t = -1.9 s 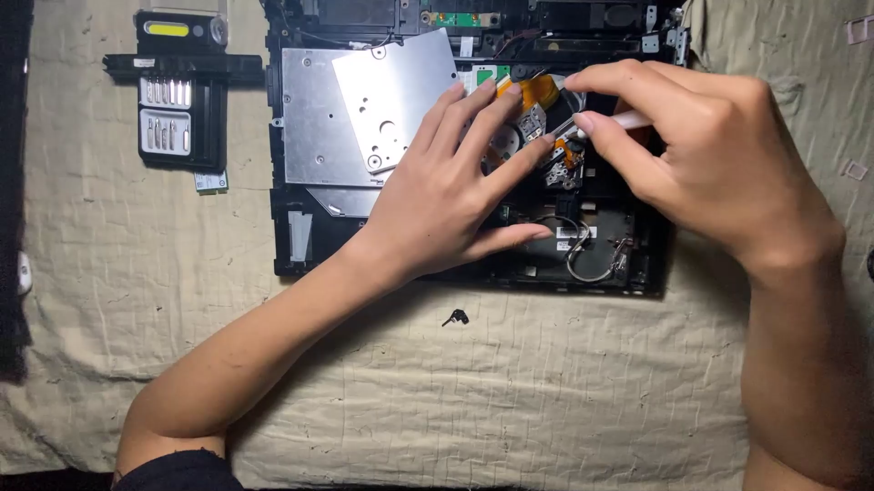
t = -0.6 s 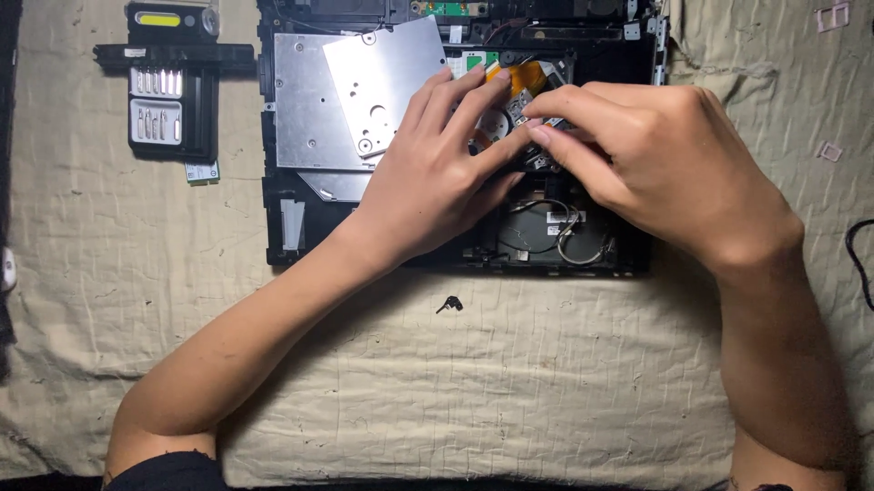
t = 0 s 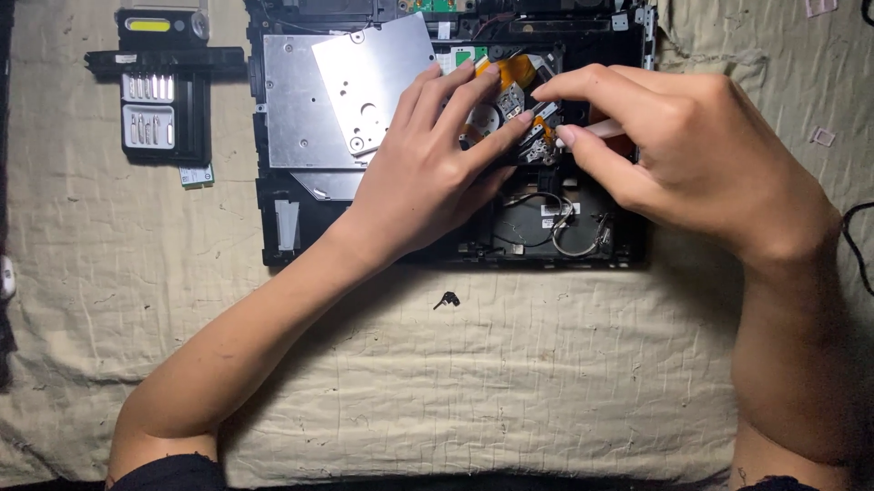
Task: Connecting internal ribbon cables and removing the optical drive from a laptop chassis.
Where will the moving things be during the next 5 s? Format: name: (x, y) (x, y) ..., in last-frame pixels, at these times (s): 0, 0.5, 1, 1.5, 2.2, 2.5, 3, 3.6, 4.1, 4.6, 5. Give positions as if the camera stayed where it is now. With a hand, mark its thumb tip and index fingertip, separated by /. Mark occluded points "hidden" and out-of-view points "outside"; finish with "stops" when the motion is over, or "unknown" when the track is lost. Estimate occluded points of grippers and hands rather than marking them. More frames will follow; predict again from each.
white precision screwdriver: (601, 131) (596, 133) (587, 138) (595, 144) (600, 155) (599, 156) (613, 127) (599, 143) (586, 143) (640, 115) (602, 112)
left hand: (516, 159)/(527, 115) (514, 159)/(526, 115) (513, 159)/(528, 114) (522, 179)/(536, 149) (530, 198)/(535, 148) (531, 203)/(536, 150) (534, 223)/(536, 152) (539, 222)/(537, 145) (536, 221)/(533, 145) (538, 224)/(536, 150) (541, 231)/(548, 138)
right hand: (568, 135)/(545, 92) (567, 134)/(544, 96) (555, 134)/(541, 103) (568, 145)/(543, 113) (580, 162)/(541, 119) (566, 155)/(539, 118) (572, 142)/(577, 103) (566, 143)/(581, 138) (566, 140)/(544, 116) (596, 106)/(587, 75) (562, 107)/(562, 75)

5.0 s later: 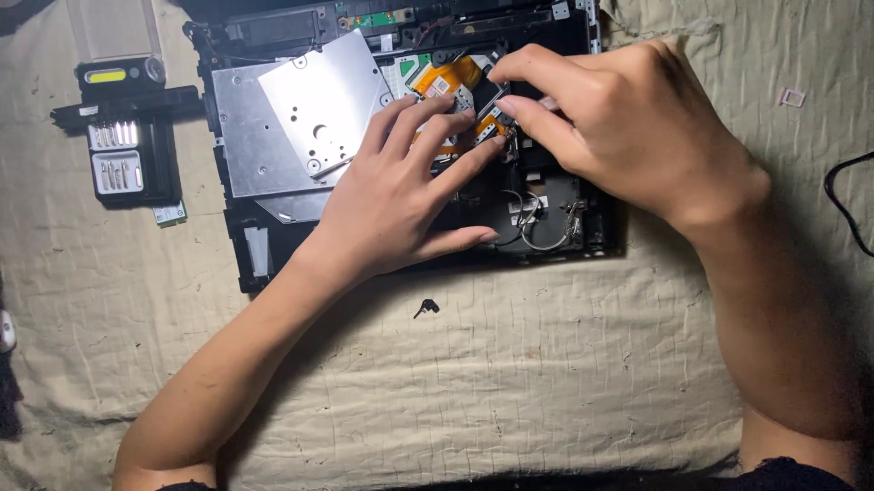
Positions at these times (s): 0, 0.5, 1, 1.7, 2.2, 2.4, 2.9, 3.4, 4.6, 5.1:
white precision screwdriver: (546, 105) (545, 104) (549, 94) (543, 101) (496, 130) (472, 131) (458, 144) (511, 137) (499, 112) (494, 116)
left hand: (503, 231)/(498, 137) (503, 234)/(493, 126) (502, 231)/(492, 120) (491, 224)/(474, 147) (429, 189)/(432, 135) (433, 194)/(432, 139) (435, 196)/(426, 139) (440, 198)/(433, 142) (450, 217)/(457, 146) (452, 217)/(455, 139)
right hand: (506, 105)/(501, 74) (527, 102)/(496, 66) (522, 92)/(499, 59) (513, 102)/(489, 69) (461, 133)/(426, 91) (434, 134)/(417, 94) (447, 150)/(418, 117) (474, 144)/(451, 98) (466, 108)/(455, 88) (451, 131)/(447, 84)

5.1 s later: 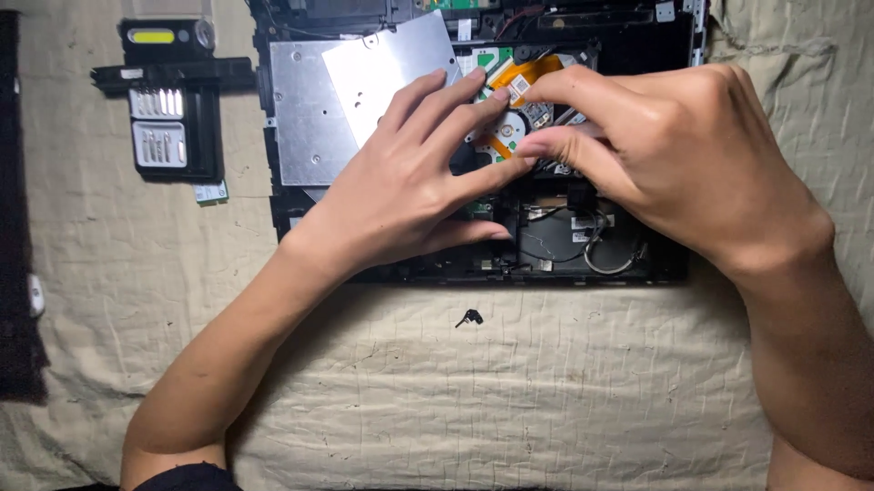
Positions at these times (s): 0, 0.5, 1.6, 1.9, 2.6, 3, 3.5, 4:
white precision screwdriver: (584, 132) (591, 114) (592, 117) (592, 124) (588, 124) (602, 105) (579, 105) (579, 100)
right hand: (531, 142)/(536, 90) (547, 114)/(526, 77) (562, 121)/(535, 76) (554, 124)/(532, 85) (539, 123)/(514, 86) (573, 117)/(538, 57) (564, 111)/(514, 60) (561, 107)/(523, 56)

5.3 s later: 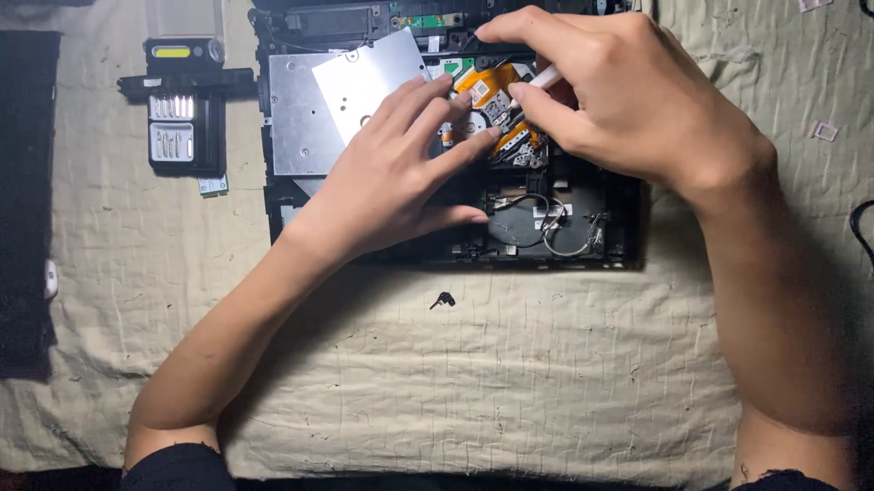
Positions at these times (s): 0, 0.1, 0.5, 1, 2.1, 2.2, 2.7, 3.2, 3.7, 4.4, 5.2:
white precision screwdriver: (545, 78) (541, 82) (531, 84) (537, 88) (540, 79) (541, 75) (546, 67) (543, 73) (542, 83) (556, 64) (524, 66)
left hand: (493, 219)/(492, 134) (500, 217)/(496, 130) (502, 210)/(492, 124) (502, 212)/(489, 130) (498, 207)/(485, 132) (501, 209)/(482, 128) (501, 214)/(491, 120) stops
right hand: (520, 86)/(484, 34) (514, 89)/(486, 36) (490, 83)/(482, 50) (505, 90)/(476, 54) (499, 83)/(491, 62) (520, 86)/(482, 55) (511, 76)/(497, 43) (495, 67)/(500, 59) (506, 83)/(503, 64) (525, 79)/(519, 61) (490, 65)/(504, 63)

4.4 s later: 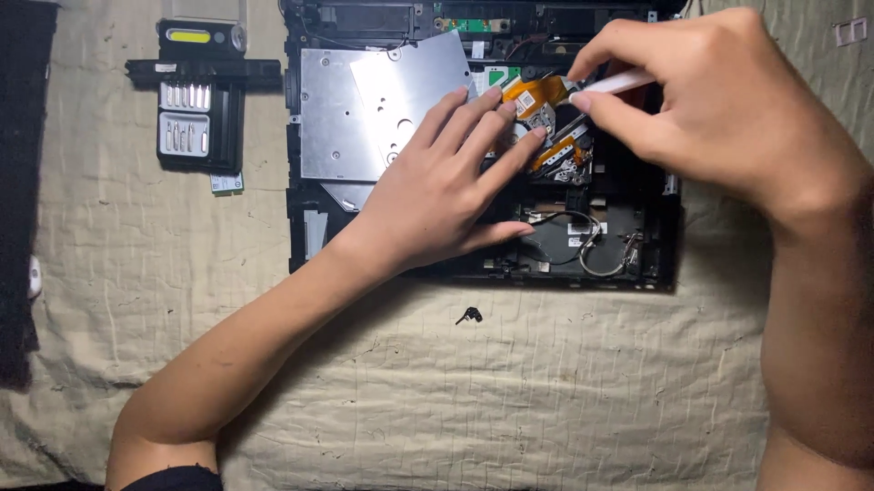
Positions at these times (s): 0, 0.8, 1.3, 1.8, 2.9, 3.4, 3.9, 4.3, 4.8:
white precision screwdriver: (619, 83) (581, 83) (592, 90) (585, 101) (580, 103) (581, 108) (575, 112) (580, 107) (593, 92)
right hand: (584, 97)/(578, 77) (546, 79)/(559, 77) (571, 96)/(553, 61) (570, 106)/(545, 77) (565, 108)/(539, 71) (560, 112)/(524, 63) (559, 113)/(529, 75) (558, 112)/(524, 69) (559, 94)/(540, 61)

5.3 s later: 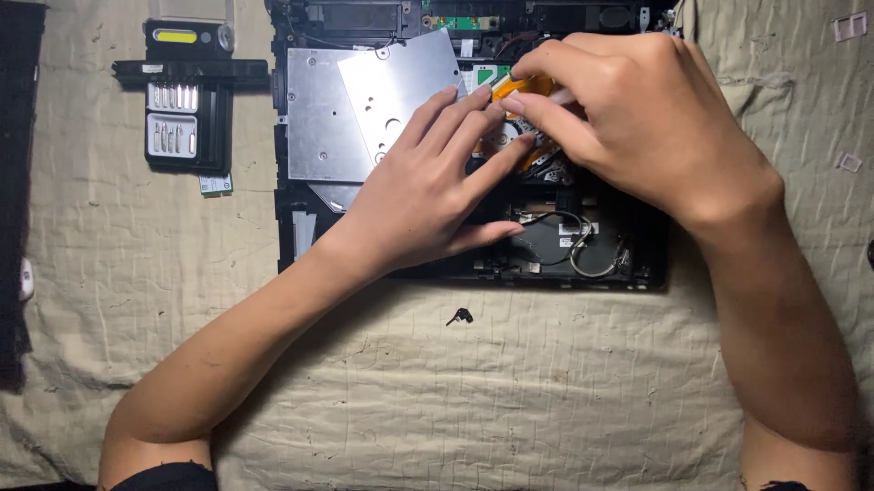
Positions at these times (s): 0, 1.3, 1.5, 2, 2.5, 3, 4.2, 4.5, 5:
white precision screwdriver: (561, 98) (563, 89) (590, 68) (537, 94) (508, 98) (513, 94) (544, 33) (546, 35) (548, 24)
left hand: (529, 226)/(527, 135) (534, 240)/(534, 124) (527, 261)/(519, 130) (505, 240)/(496, 138) (502, 233)/(489, 137) (510, 236)/(487, 134) (521, 231)/(497, 138) stops
right hand: (514, 99)/(521, 74) (520, 85)/(507, 58) (543, 59)/(535, 36) (501, 89)/(496, 56) (503, 100)/(486, 68) (501, 88)/(492, 78) (523, 35)/outside (522, 41)/outside (507, 17)/(509, 17)

